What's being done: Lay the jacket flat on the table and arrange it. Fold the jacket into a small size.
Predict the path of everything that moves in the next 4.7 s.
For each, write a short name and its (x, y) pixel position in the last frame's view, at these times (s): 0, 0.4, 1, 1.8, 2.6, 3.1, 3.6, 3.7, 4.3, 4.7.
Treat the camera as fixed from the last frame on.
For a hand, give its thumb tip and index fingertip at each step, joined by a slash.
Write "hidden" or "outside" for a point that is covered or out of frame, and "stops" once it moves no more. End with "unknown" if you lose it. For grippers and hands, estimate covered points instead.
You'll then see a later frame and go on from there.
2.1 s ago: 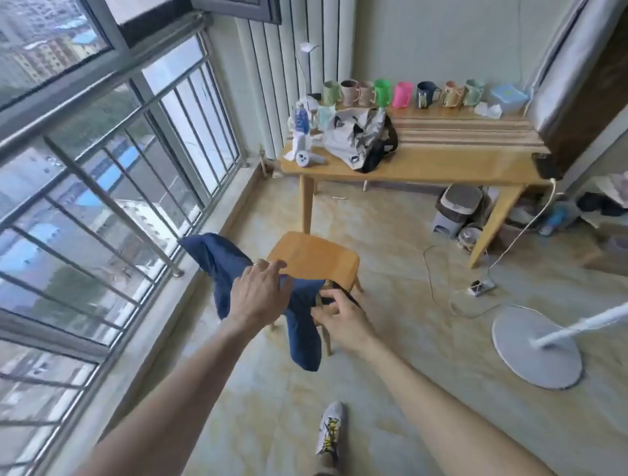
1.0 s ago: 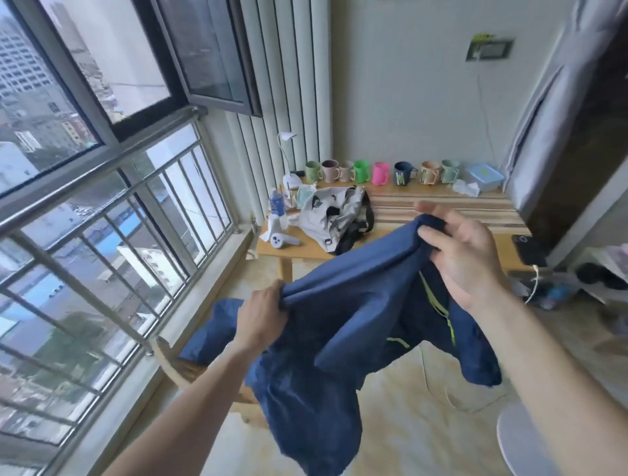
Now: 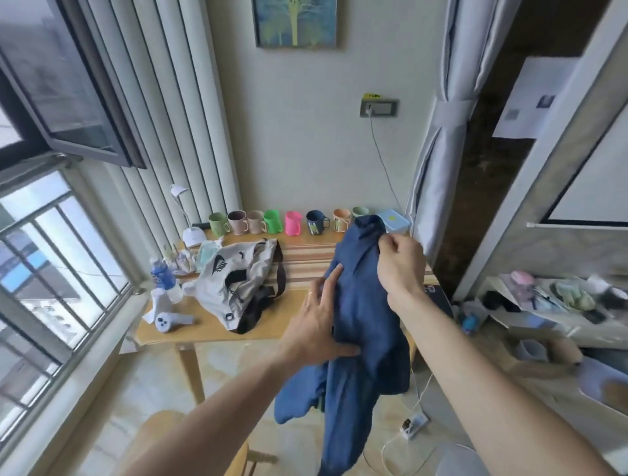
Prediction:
navy blue jacket: (358, 329) (367, 260) (366, 230) (336, 236) (329, 279) (333, 283) (337, 286) (343, 290) (339, 283) (337, 258)
left hand: (357, 350)/(339, 270) (312, 219)/(316, 215) (303, 173)/(314, 161) (293, 208)/(286, 211) (300, 283)/(299, 282) (292, 319)/(280, 314) (267, 334)/(267, 330) (262, 339)/(262, 334) (308, 268)/(313, 263) (289, 241)/(292, 235)
right hand: (389, 237)/(387, 256) (393, 194)/(401, 202) (473, 168)/(474, 155) (369, 163)/(368, 162) (353, 294)/(351, 287) (379, 322)/(388, 320) (382, 306)/(382, 305) (387, 318)/(389, 317) (363, 256)/(383, 248) (359, 207)/(360, 205)

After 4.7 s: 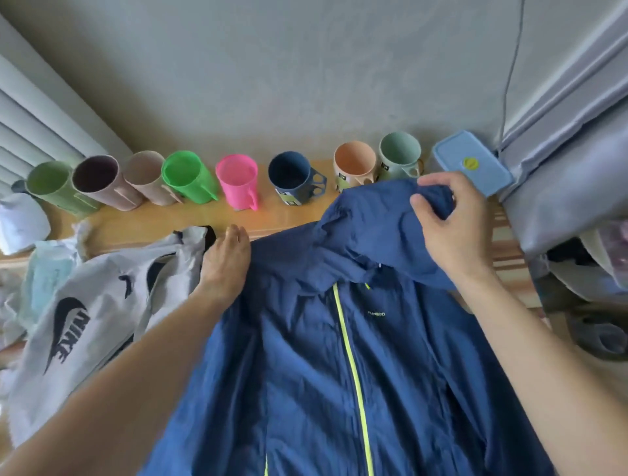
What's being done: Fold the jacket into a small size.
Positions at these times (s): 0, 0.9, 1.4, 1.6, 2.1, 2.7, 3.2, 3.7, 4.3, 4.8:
navy blue jacket: (345, 358) (343, 379) (335, 382) (347, 390) (381, 423) (352, 387) (340, 378) (339, 381) (352, 391) (353, 373)
left hand: (226, 257)/(236, 233) (303, 272)/(289, 271) (371, 343)/(365, 307) (410, 381)/(405, 341) (568, 417)/(525, 395) (269, 311)/(242, 297) (262, 298)/(245, 275) (171, 387)/(156, 400) (270, 331)/(272, 311) (288, 325)/(277, 295)
right hand: (420, 196)/(422, 185) (386, 262)/(388, 263) (489, 401)/(504, 399) (546, 348)/(544, 358) (533, 289)/(504, 290) (438, 302)/(444, 302) (367, 307)/(367, 280) (188, 464)/(236, 387) (440, 308)/(425, 308) (453, 300)/(458, 296)

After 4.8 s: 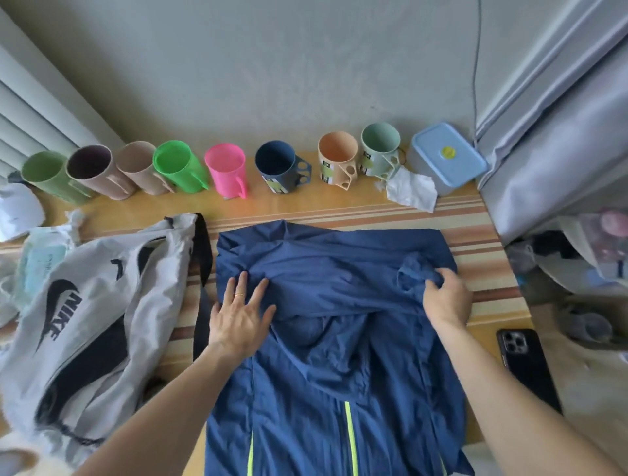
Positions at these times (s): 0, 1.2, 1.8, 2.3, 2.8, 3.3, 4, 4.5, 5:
navy blue jacket: (336, 348) (342, 377) (348, 429) (349, 390) (332, 306) (334, 302) (396, 290) (393, 300) (392, 298)
left hand: (273, 304)/(263, 277) outside/(240, 470) outside (211, 419)/(203, 388) (248, 276)/(241, 256) (245, 316)/(208, 300) (447, 313)/(451, 279) (378, 299)/(383, 275) (340, 354)/(364, 334)
right hand: (431, 278)/(435, 274) outside/(437, 472) outside (494, 360)/(505, 347) (383, 287)/(379, 266) (312, 310)/(319, 276) (462, 276)/(454, 276) (399, 322)/(399, 293) (406, 336)/(397, 302)

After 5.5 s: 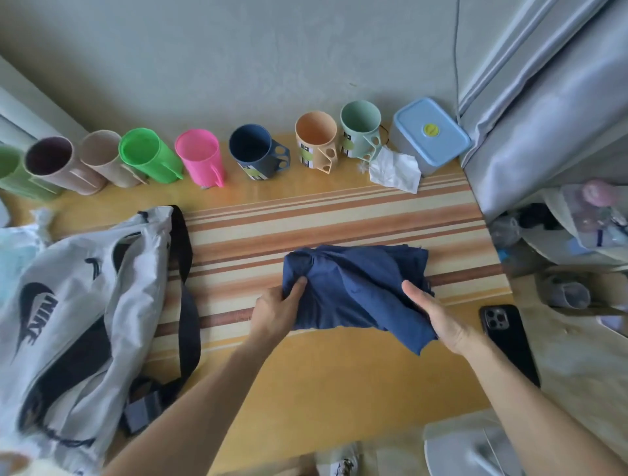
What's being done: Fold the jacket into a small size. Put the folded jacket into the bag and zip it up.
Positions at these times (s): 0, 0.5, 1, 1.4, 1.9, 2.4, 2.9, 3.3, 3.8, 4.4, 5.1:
navy blue jacket: (358, 290) (354, 281) (351, 283) (341, 288) (389, 280) (393, 288) (319, 301) (128, 332) (59, 332) hidden hidden
light grey Nike bag: (83, 339) (83, 339) (83, 339) (83, 339) (83, 339) (83, 339) (83, 339) (90, 326) (83, 333) (90, 327) (97, 337)
left hand: (303, 278)/(294, 310) (305, 273)/(276, 284) (299, 275)/(284, 293) (292, 286)/(280, 304) (397, 316)/(409, 288) (380, 302)/(356, 282) (303, 308)/(286, 274) (47, 366)/(56, 354) outside outside/(16, 330) (82, 365)/(98, 333)
right hand: (399, 287)/(384, 278) (404, 241)/(412, 241) (374, 265)/(386, 244) (314, 300)/(319, 296) (410, 281)/(421, 258) (403, 296)/(407, 270) (335, 290)/(350, 245) (130, 318)/(155, 272) (58, 321)/(72, 281) (53, 377)/(57, 341) (85, 372)/(105, 363)

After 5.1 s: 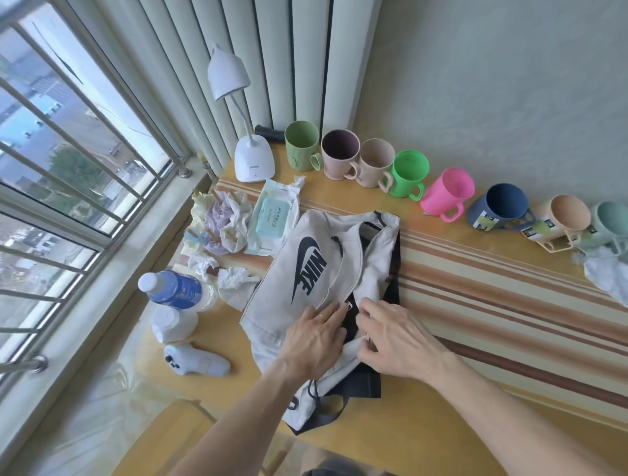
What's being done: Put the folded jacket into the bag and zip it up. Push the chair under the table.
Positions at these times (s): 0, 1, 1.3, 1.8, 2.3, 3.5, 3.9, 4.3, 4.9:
wooden chair: (182, 447) (182, 447) (182, 447) (182, 447) (182, 447) outside outside outside outside
left hand: (341, 325)/(344, 302) (305, 401)/(308, 401) (307, 373)/(288, 375) (294, 394)/(287, 399) (297, 380)/(294, 359) outside outside outside outside
right hand: (364, 336)/(374, 336) (297, 371)/(308, 399) (308, 371)/(312, 391) (363, 246)/(364, 248) (349, 264)/(356, 254) outside outside outside outside

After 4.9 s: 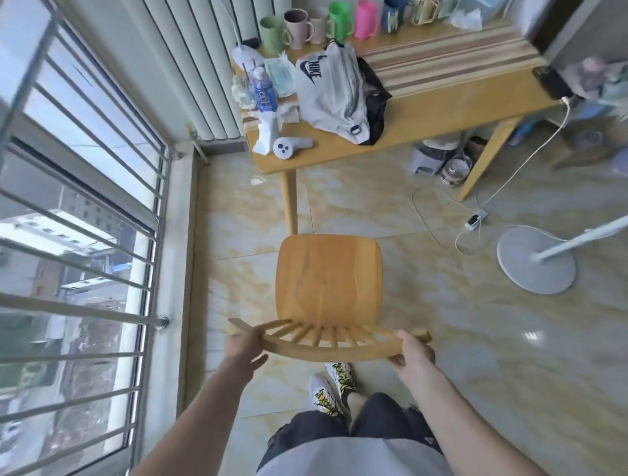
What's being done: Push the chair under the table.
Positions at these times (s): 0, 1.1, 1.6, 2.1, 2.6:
wooden chair: (329, 299) (396, 199) (442, 97) (429, 95) (429, 102)
left hand: (264, 333)/(254, 337) (343, 220)/(341, 223) (392, 144)/(391, 142) (387, 129)/(386, 129) (381, 130)/(372, 143)
right hand: (390, 335)/(395, 339) (461, 212)/(472, 206) (485, 122)/(490, 118) (461, 113)/(461, 108) (462, 116)/(474, 119)

